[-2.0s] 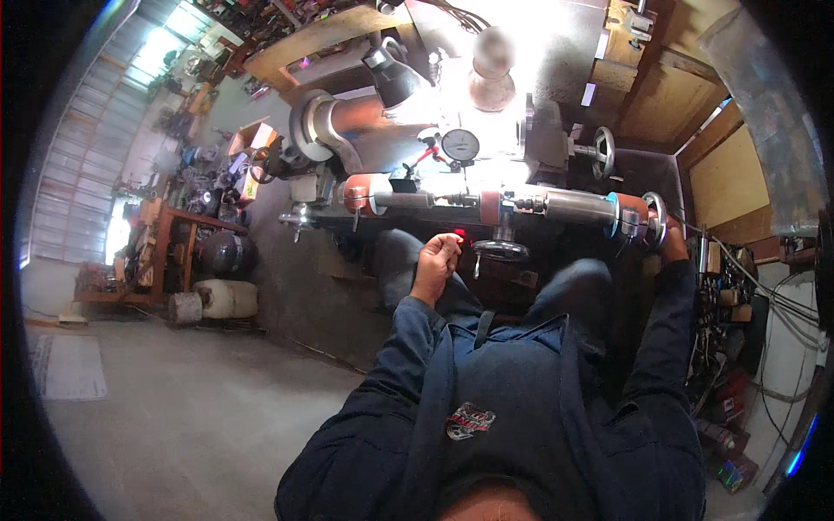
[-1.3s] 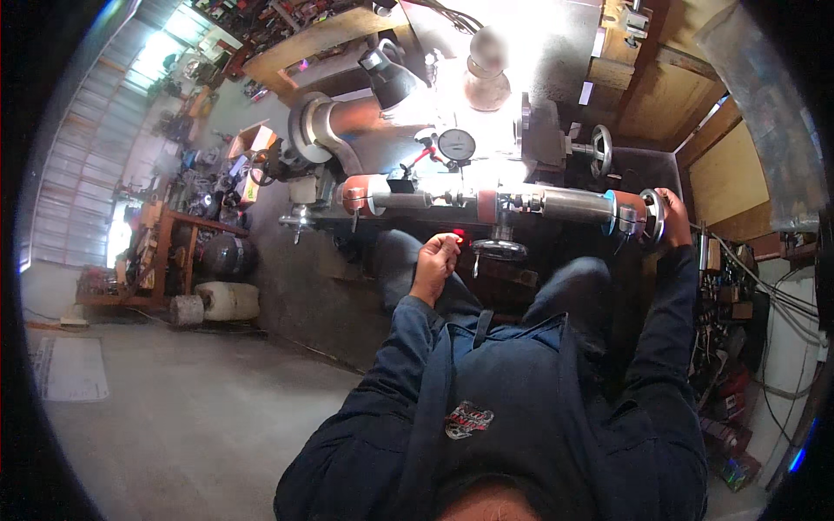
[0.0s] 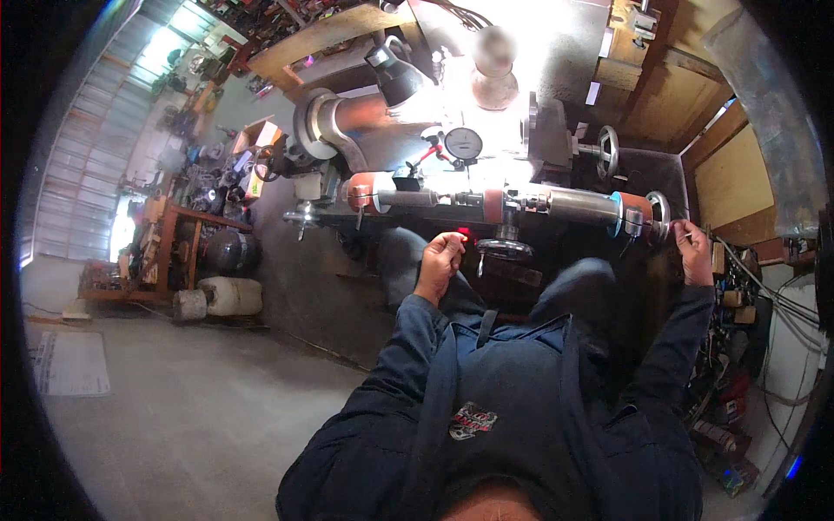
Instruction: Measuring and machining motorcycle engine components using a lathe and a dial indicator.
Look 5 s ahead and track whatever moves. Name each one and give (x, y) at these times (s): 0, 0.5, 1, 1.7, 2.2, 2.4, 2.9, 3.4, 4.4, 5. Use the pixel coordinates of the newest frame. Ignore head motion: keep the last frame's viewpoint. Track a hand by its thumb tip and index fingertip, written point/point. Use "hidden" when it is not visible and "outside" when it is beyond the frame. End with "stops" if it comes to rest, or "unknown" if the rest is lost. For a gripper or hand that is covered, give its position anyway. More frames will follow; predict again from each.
dial indicator with magnetic stand: (446, 152) (446, 152) (446, 152) (446, 152) (446, 152) (446, 152) (446, 152) (446, 152) (432, 150) (611, 262)
left hand: (456, 236)/(464, 240) (456, 235)/(463, 239) (456, 235)/(464, 239) (457, 235)/(463, 239) (455, 236)/(463, 239) (455, 235)/(463, 238) (454, 236)/(462, 239) (405, 206)/(395, 201) (421, 173)/(412, 160) (562, 284)/(564, 273)
right hand: (676, 224)/(671, 227) (677, 196)/(669, 202) (667, 189)/(659, 201) (658, 223)/(650, 229) (670, 242)/(666, 243) (676, 220)/(670, 222) (655, 229)/(650, 231) (678, 213)/(672, 218) (670, 218)/(676, 212) (577, 265)/(603, 242)

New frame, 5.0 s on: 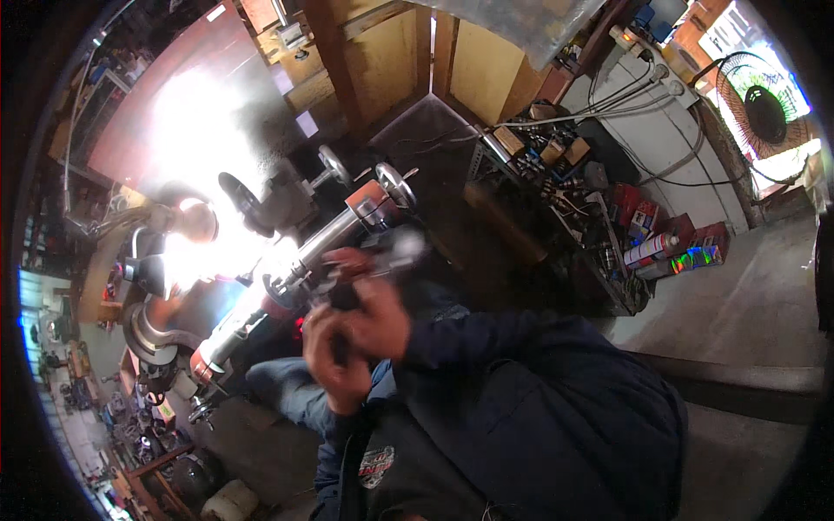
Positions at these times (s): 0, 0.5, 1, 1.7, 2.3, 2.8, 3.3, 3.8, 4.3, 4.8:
left hand: (341, 328)/(332, 321) (235, 398)/(230, 392) (218, 386)/(208, 386) (298, 326)/(321, 333) (341, 324)/(349, 311) (329, 328)/(331, 321) (347, 324)/(356, 313) (319, 335)/(312, 331) (300, 327)/(335, 310) (317, 313)/(330, 303)
right hand: (331, 308)/(333, 271) (557, 176)/(552, 162) (529, 144)/(530, 129) (353, 155)/(342, 147) (343, 163)/(343, 167) (353, 155)/(356, 158) (351, 164)/(349, 170) (348, 171)/(349, 175) (356, 180)/(358, 184) (354, 180)/(362, 186)

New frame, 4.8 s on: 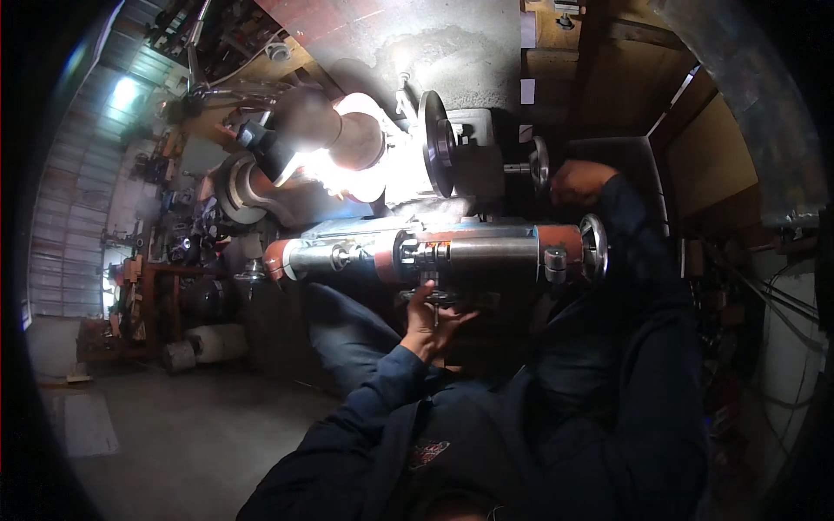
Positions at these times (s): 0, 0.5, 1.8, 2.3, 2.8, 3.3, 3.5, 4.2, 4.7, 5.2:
left hand: (433, 283)/(450, 279) (390, 287)/(408, 275) (390, 270)/(406, 267) (389, 271)/(404, 270) (412, 296)/(429, 291) (429, 298)/(434, 292) (432, 300)/(431, 295) (444, 296)/(437, 294) (436, 296)/(430, 297) (447, 298)/(428, 296)
right hand: (555, 185)/(558, 196) (552, 152)/(552, 150) (559, 190)/(562, 197) (557, 192)/(556, 192) (552, 143)/(551, 145) (555, 164)/(557, 177) (556, 196)/(558, 198) (549, 149)/(549, 149) (558, 168)/(558, 172) (548, 151)/(549, 152)

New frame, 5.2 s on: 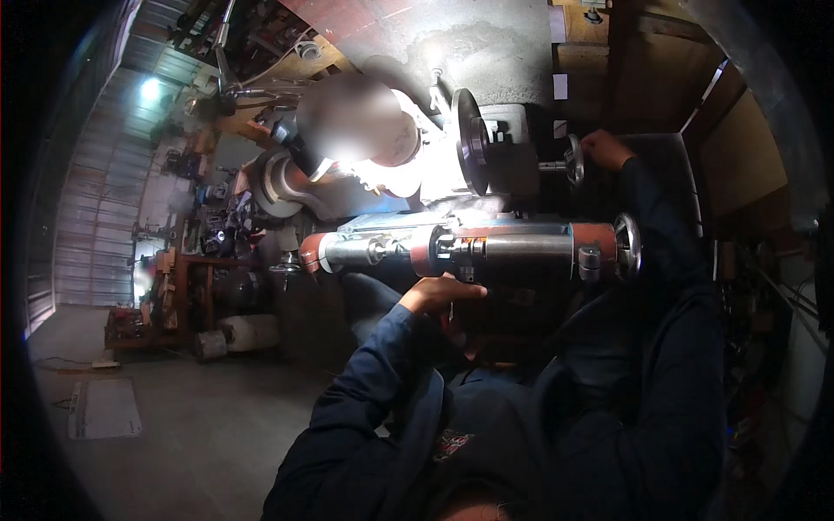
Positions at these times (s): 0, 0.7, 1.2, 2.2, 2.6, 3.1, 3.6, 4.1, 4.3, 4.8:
right hand: (582, 148)/(583, 150) (594, 181)/(595, 183) (585, 156)/(585, 160) (583, 141)/(585, 145) (591, 179)/(589, 180) (594, 180)/(594, 179) (584, 149)/(585, 153) (584, 157)/(585, 160) (600, 166)/(599, 163) (598, 167)/(595, 168)

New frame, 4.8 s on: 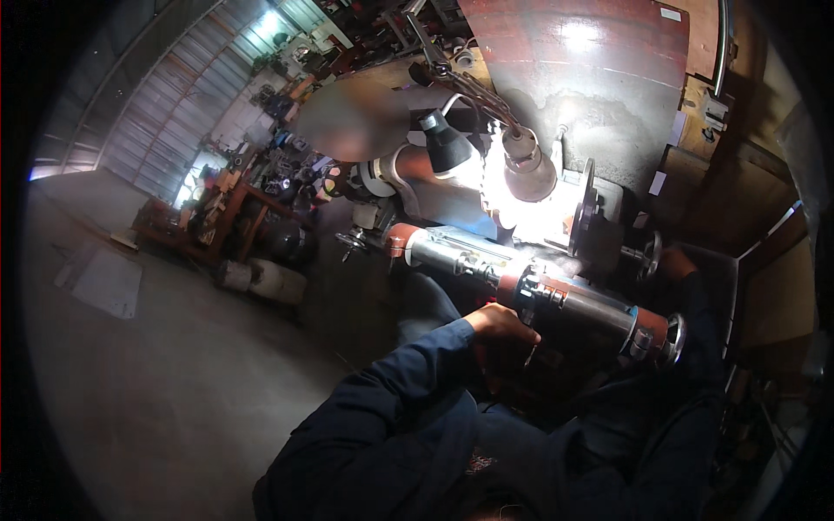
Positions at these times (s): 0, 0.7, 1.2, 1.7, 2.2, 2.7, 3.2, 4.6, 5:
left hand: (534, 338)/(517, 337) (532, 342)/(518, 341) (531, 339)/(512, 335) (541, 343)/(521, 328) (528, 342)/(523, 337) (525, 338)/(502, 334) (538, 339)/(524, 311) (540, 342)/(516, 331) (543, 343)/(518, 329)
right hand: (657, 264)/(654, 263) (659, 270)/(658, 271) (646, 251)/(646, 253) (647, 287)/(644, 291) (656, 272)/(656, 273) (649, 242)/(649, 245) (646, 263)/(646, 262) (649, 277)/(650, 275) (651, 279)/(653, 280)

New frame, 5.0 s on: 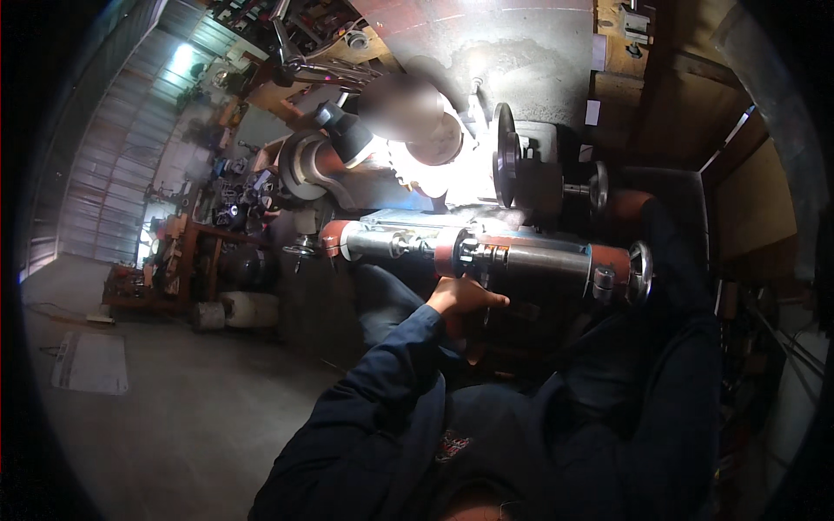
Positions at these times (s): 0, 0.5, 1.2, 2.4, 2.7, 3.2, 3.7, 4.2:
chrome spindle handwheel: (640, 274) (640, 274) (640, 274) (640, 274) (640, 274) (641, 270) (638, 264) (657, 246)
left hand: (505, 303)/(479, 294) (508, 302)/(481, 267) (500, 285)/(488, 291) (496, 320)/(496, 312) (500, 314)/(498, 316) (431, 297)/(422, 286) (351, 228)/(339, 222) (346, 194)/(343, 201)
right hand: (608, 210)/(611, 211) (606, 187)/(606, 188) (608, 217)/(610, 225) (604, 203)/(605, 205) (648, 170)/(643, 179) (668, 254)/(641, 253) (646, 260)/(643, 230) (707, 218)/(688, 222)

